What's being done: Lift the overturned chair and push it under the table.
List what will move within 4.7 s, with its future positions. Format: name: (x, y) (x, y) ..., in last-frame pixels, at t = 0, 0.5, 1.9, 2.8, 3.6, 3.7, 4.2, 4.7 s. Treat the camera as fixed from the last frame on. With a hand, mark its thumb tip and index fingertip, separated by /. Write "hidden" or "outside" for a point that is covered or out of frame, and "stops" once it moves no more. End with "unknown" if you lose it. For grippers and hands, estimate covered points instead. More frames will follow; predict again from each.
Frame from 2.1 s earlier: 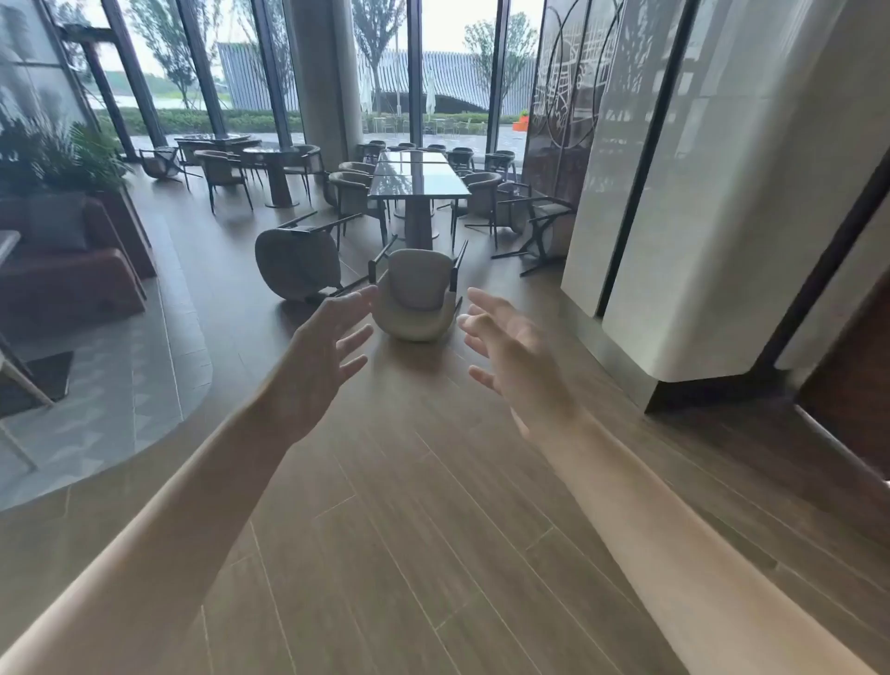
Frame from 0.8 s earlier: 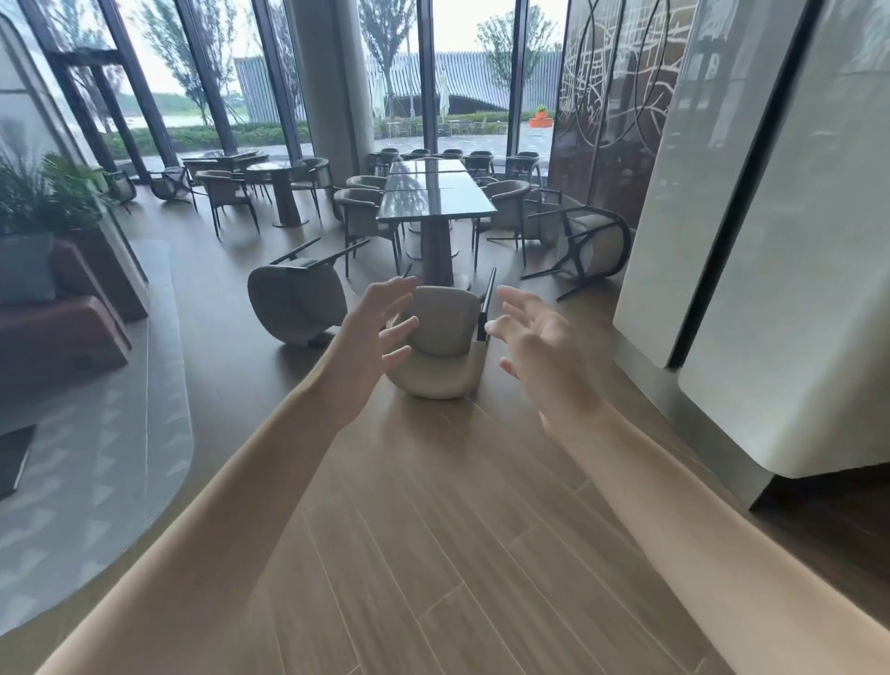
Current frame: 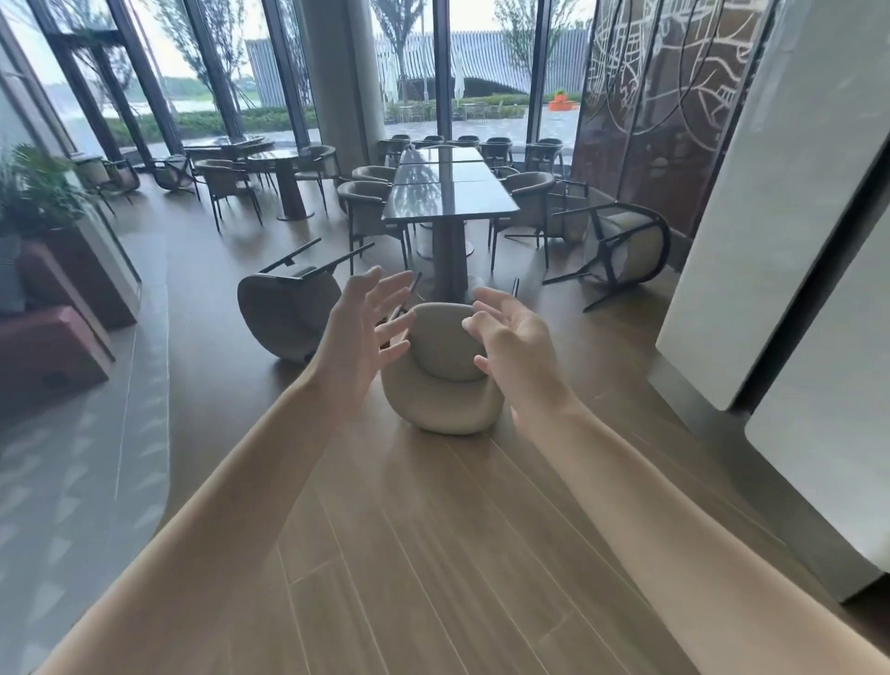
beige armchair with black legs: (445, 362) (445, 362) (445, 362) (445, 362) (445, 362) (445, 362) (445, 362) (448, 397)
left hand: (379, 263)/(415, 266) (391, 227)/(414, 229) (412, 194)/(420, 191) (417, 246)/(425, 247) (430, 338)/(435, 342) (431, 347)/(435, 352) (433, 395)/(435, 404) (431, 416)/(429, 427)
right hand: (468, 309)/(466, 279) (435, 247)/(436, 230) (441, 198)/(438, 192) (436, 255)/(436, 252) (448, 346)/(448, 347) (448, 354)/(449, 358) (445, 402)/(449, 410) (454, 417)/(457, 427)

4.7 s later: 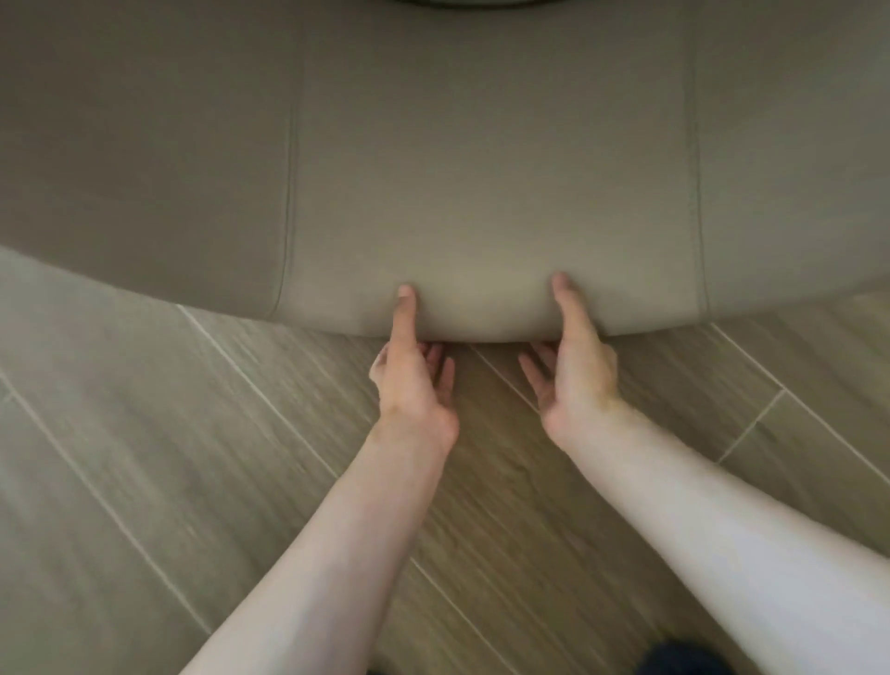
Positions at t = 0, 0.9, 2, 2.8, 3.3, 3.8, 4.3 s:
beige armchair with black legs: (473, 125) (476, 23) hidden hidden hidden hidden hidden
left hand: (415, 284)/(416, 317) (406, 256)/(419, 282) unknown
right hand: (550, 273)/(564, 307) (554, 249)/(558, 292) unknown

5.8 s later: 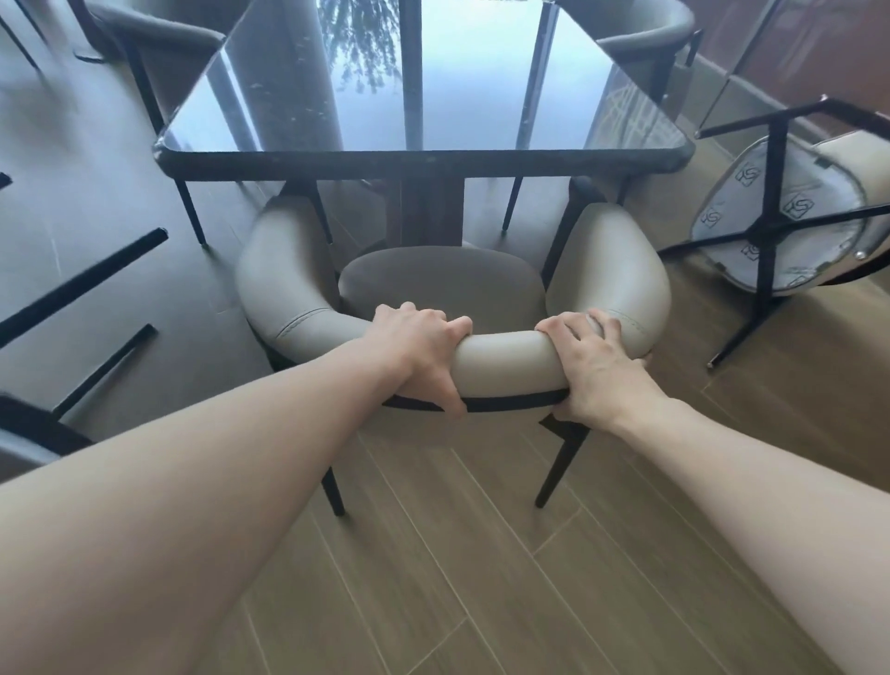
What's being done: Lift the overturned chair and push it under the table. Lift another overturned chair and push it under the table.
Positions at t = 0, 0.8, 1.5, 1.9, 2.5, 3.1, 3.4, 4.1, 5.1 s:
beige armchair with black legs: (448, 320) (457, 316) (272, 298) stops
left hand: (462, 412)/(456, 347) (452, 402)/(464, 316) (360, 247)/(359, 44) unknown
right hand: (566, 408)/(542, 340) (585, 391)/(565, 309) (406, 298)/(404, 146) unknown

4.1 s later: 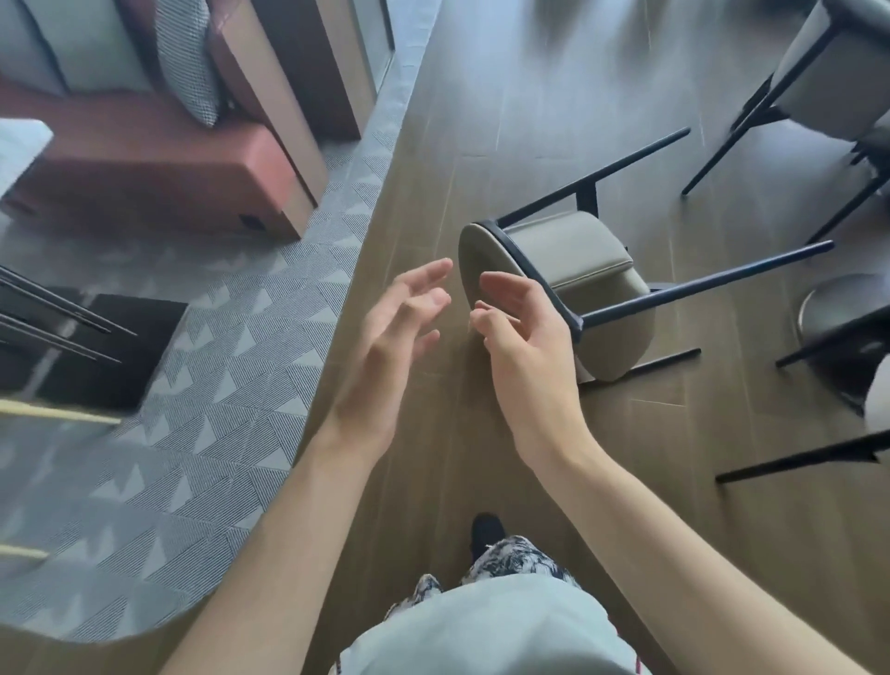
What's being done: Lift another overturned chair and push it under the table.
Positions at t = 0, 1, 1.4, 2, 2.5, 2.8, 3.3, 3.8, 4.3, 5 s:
left hand: (442, 293)/(464, 258) (306, 147)/(342, 136) (284, 106)/(326, 100) outside outside outside (500, 18)/(510, 14) (484, 101)/(492, 98) (474, 188)/(490, 192) (486, 252)/(512, 246)
right hand: (480, 309)/(477, 271) (364, 194)/(373, 170) (358, 149)/(363, 121) (431, 31)/(443, 12) (491, 19)/outside (516, 14)/outside (482, 53)/(494, 45) (474, 125)/(486, 123) (480, 195)/(497, 196) (499, 259)/(520, 245)

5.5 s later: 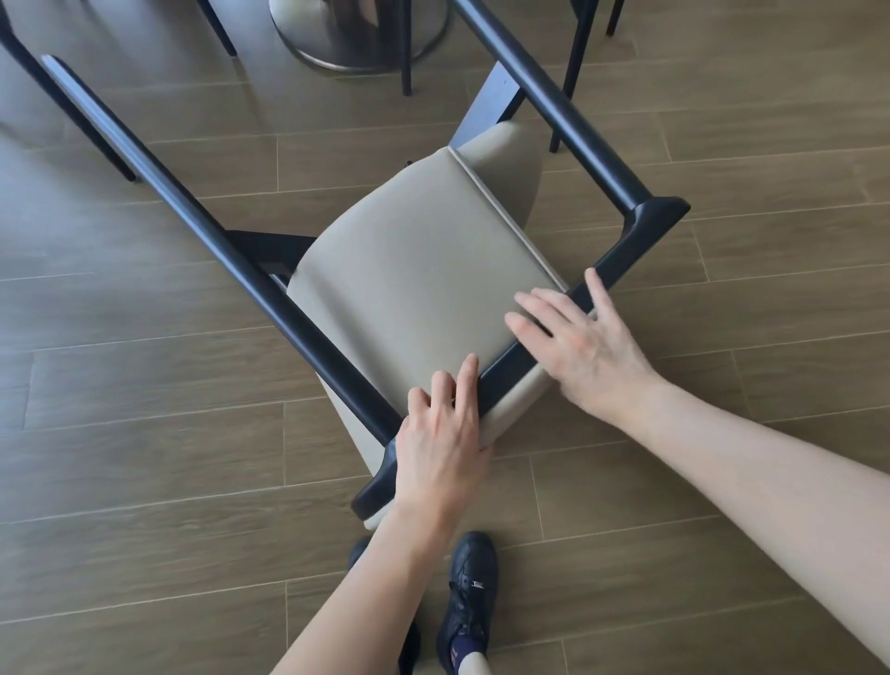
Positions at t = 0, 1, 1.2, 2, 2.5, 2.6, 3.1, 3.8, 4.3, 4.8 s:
beige armchair with black legs: (424, 285) (402, 357) (384, 327) (306, 215) (286, 187) (279, 169) (260, 136) (260, 132) (228, 124) (224, 113)
left hand: (479, 458)/(461, 378) (279, 410)/(128, 282) (161, 213)/(74, 117) outside outside outside outside outside outside outside
right hand: (577, 352)/(526, 320) (538, 204)/(418, 106) (447, 60)/outside outside outside outside outside outside outside/(72, 78) (240, 173)/(180, 79)

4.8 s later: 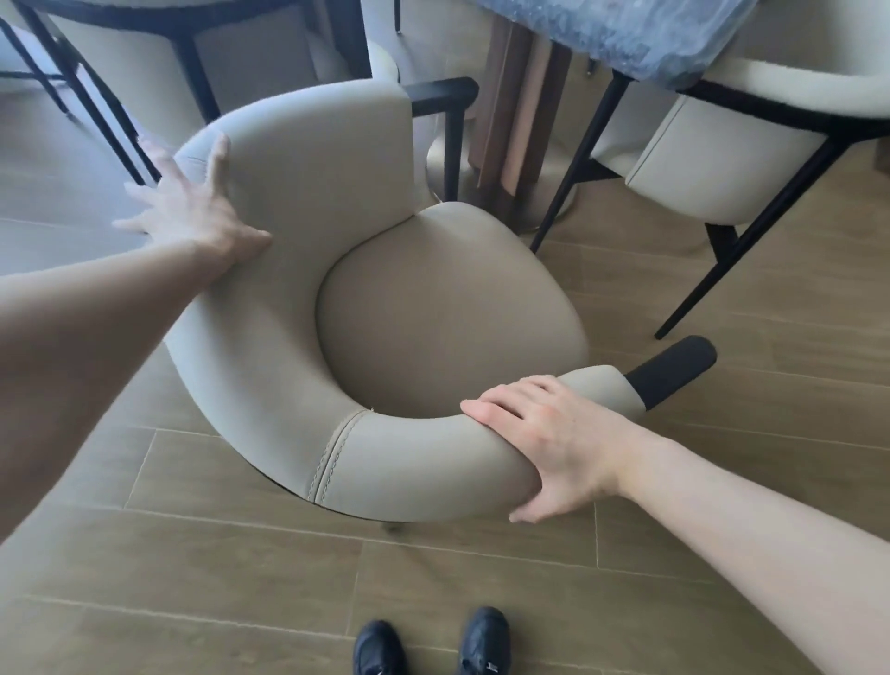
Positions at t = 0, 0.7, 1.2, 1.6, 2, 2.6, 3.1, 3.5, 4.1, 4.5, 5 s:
beige armchair with black legs: (424, 327) (431, 236) (415, 178) (361, 153) (334, 140) (332, 142) (325, 140) (327, 141) (332, 129) (342, 127) (345, 132)
left hand: (263, 244)/(222, 144) (270, 179)/(219, 107) (295, 154)/(254, 113) (340, 192)/(326, 195) (276, 226)/(334, 176) (268, 224)/(332, 175) (262, 229)/(331, 174) (270, 217)/(321, 173) (279, 203)/(339, 155) (279, 205)/(341, 157) (284, 71)/(288, 53)
right hand: (516, 521)/(469, 407) (589, 293)/(527, 253) (577, 173)/(557, 178) (391, 183)/(394, 195) (302, 204)/(375, 189) (303, 239)/(386, 199) (304, 247)/(393, 184) (296, 241)/(388, 198) (301, 226)/(368, 189) (305, 228)/(372, 192) (294, 228)/(363, 186)

